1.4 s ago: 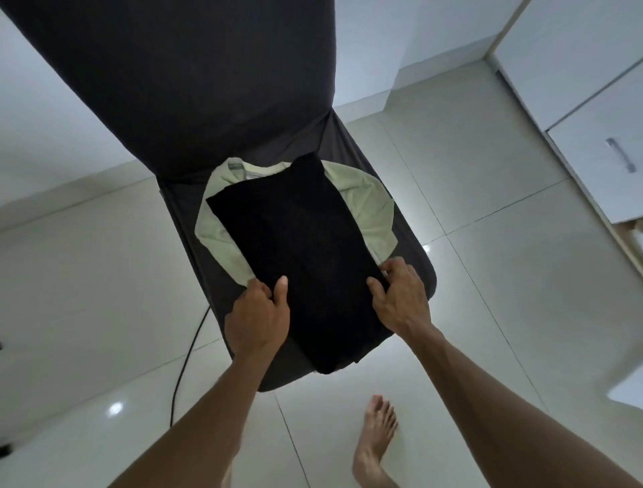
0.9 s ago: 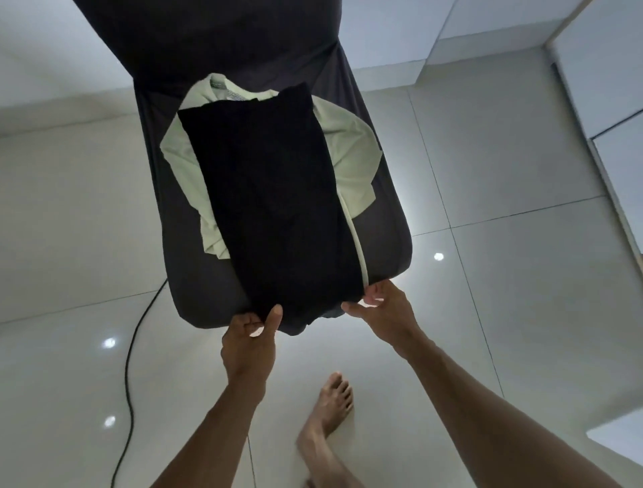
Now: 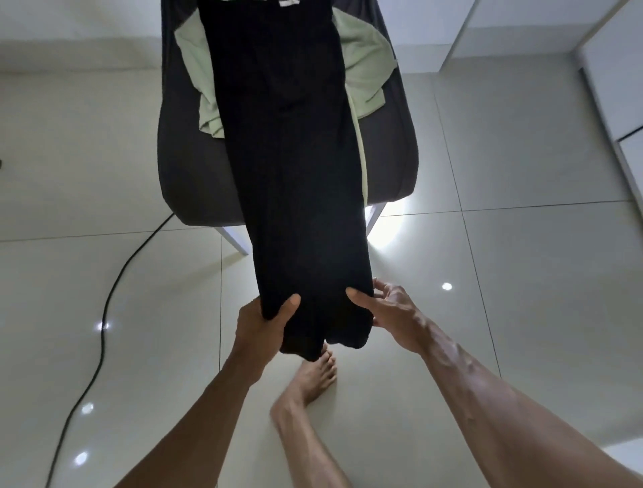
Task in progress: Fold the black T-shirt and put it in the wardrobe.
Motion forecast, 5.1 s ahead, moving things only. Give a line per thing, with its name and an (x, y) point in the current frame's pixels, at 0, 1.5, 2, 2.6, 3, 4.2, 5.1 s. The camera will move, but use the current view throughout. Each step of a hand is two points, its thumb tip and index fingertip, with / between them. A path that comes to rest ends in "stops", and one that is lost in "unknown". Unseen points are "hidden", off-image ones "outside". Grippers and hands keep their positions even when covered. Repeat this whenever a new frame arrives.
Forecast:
black T-shirt with white lettering: (291, 166) (276, 56) (277, 57) (278, 59) (274, 54) (261, 7) outside
left hand: (297, 293)/(292, 297) outside/(218, 24) outside/(223, 8) outside/(211, 18) (235, 77)/(221, 99) (310, 18)/(283, 61) outside
right hand: (346, 293)/(350, 288) (326, 6)/(320, 14) outside/(314, 16) outside/(331, 0) (329, 49)/(340, 74) (302, 76)/(293, 76) outside/(301, 31)

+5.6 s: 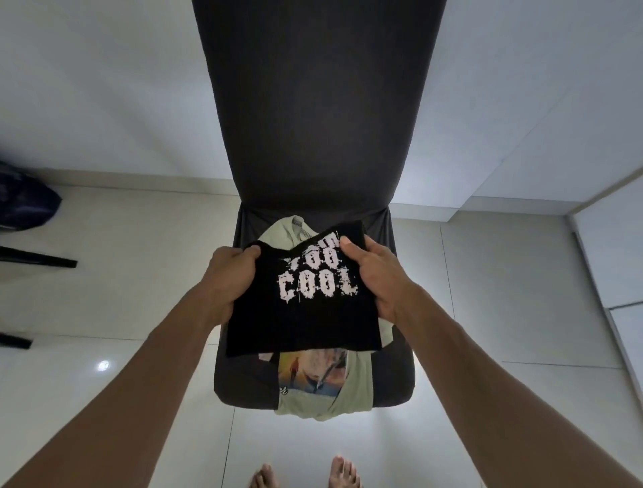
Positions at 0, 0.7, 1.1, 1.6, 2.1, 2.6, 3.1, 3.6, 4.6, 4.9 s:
black T-shirt with white lettering: (304, 297) (317, 325) (317, 323) (317, 322) (317, 319) (316, 321) (315, 328) (314, 325) (336, 323) (472, 348)
left hand: (260, 249)/(267, 267) (280, 335)/(267, 338) (281, 279)/(273, 290) (274, 249)/(272, 258) (280, 251)/(258, 251) (279, 337)/(265, 342) (271, 370)/(268, 400) (282, 334)/(279, 336) (316, 270)/(311, 267) (463, 243)/(454, 244)
right hand: (340, 242)/(332, 241) (353, 338)/(356, 333) (357, 283)/(361, 285) (356, 258)/(354, 264) (354, 250)/(365, 242) (358, 330)/(364, 340) (360, 370)/(366, 378) (345, 317)/(343, 334) (369, 280)/(368, 263) (577, 285)/(564, 265)

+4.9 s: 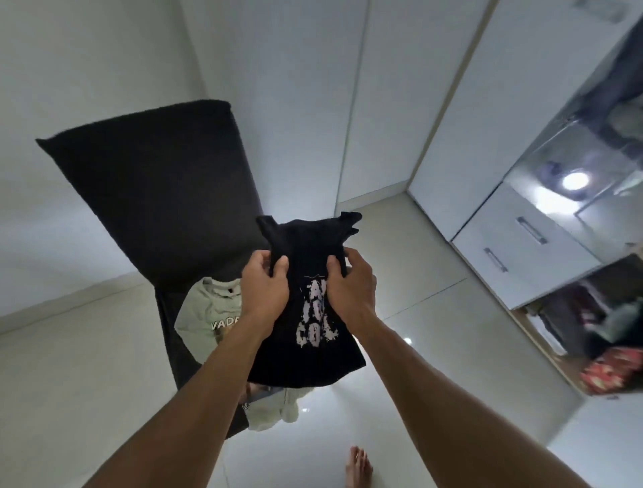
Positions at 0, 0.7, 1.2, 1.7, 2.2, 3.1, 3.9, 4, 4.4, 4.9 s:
black T-shirt with white lettering: (308, 302) outside outside outside outside outside outside outside outside outside
left hand: (284, 256)/(282, 258) outside outside outside outside outside outside outside outside outside
right hand: (333, 254)/(332, 246) outside outside outside outside outside outside outside outside outside

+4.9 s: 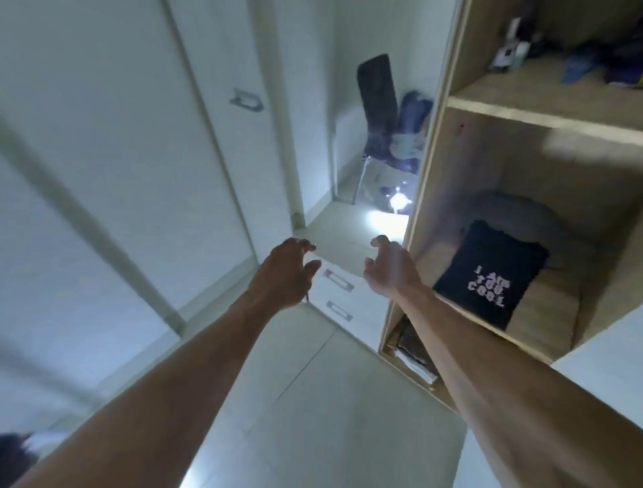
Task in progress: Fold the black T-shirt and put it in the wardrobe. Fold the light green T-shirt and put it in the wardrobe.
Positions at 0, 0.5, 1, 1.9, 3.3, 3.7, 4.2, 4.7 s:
right hand: (370, 260)/(372, 243) outside outside outside unknown

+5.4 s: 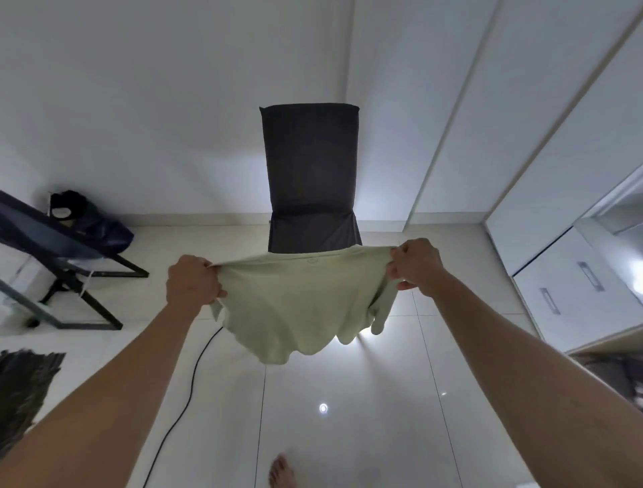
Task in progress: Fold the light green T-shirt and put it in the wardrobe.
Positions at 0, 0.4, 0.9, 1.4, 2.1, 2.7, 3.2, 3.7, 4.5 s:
light green printed T-shirt: (303, 300) (308, 310) (307, 282) (317, 261) (313, 263) (313, 263) (313, 263) (313, 263) (311, 269)
left hand: (214, 275)/(216, 281) (222, 285)/(225, 292) (242, 266)/(247, 271) (276, 231)/(275, 231) (307, 241)/(303, 236) (298, 250)/(303, 232) (271, 268)/(286, 263) (259, 291)/(276, 281) (263, 257)/(268, 258)
right hand: (395, 254)/(391, 263) (387, 265)/(382, 272) (373, 242)/(369, 246) (352, 222)/(351, 219) (326, 241)/(332, 235) (326, 251)/(340, 247) (283, 282)/(298, 279) (257, 305)/(274, 307) (265, 316)/(270, 314)

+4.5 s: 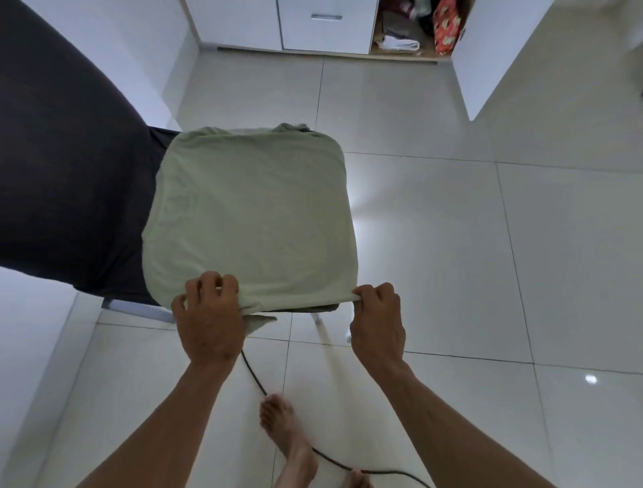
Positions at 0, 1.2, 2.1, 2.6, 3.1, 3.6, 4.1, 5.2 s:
light green printed T-shirt: (256, 221) (256, 209) (258, 209) (261, 204) (258, 205) (256, 205) (261, 207) (259, 203)
left hand: (216, 307)/(223, 294) (215, 170)/(201, 162) (184, 207)/(184, 199) (195, 203)/(168, 213) (162, 258)/(146, 264) (151, 239)/(132, 243) (213, 152)/(206, 153) (187, 187)/(187, 196)
right hand: (364, 303)/(357, 294) (250, 185)/(266, 168) (311, 213)/(318, 210) (242, 184)/(253, 162) (232, 185)/(245, 182) (234, 159)/(247, 159) (237, 173)/(251, 169) (268, 205)/(270, 197)

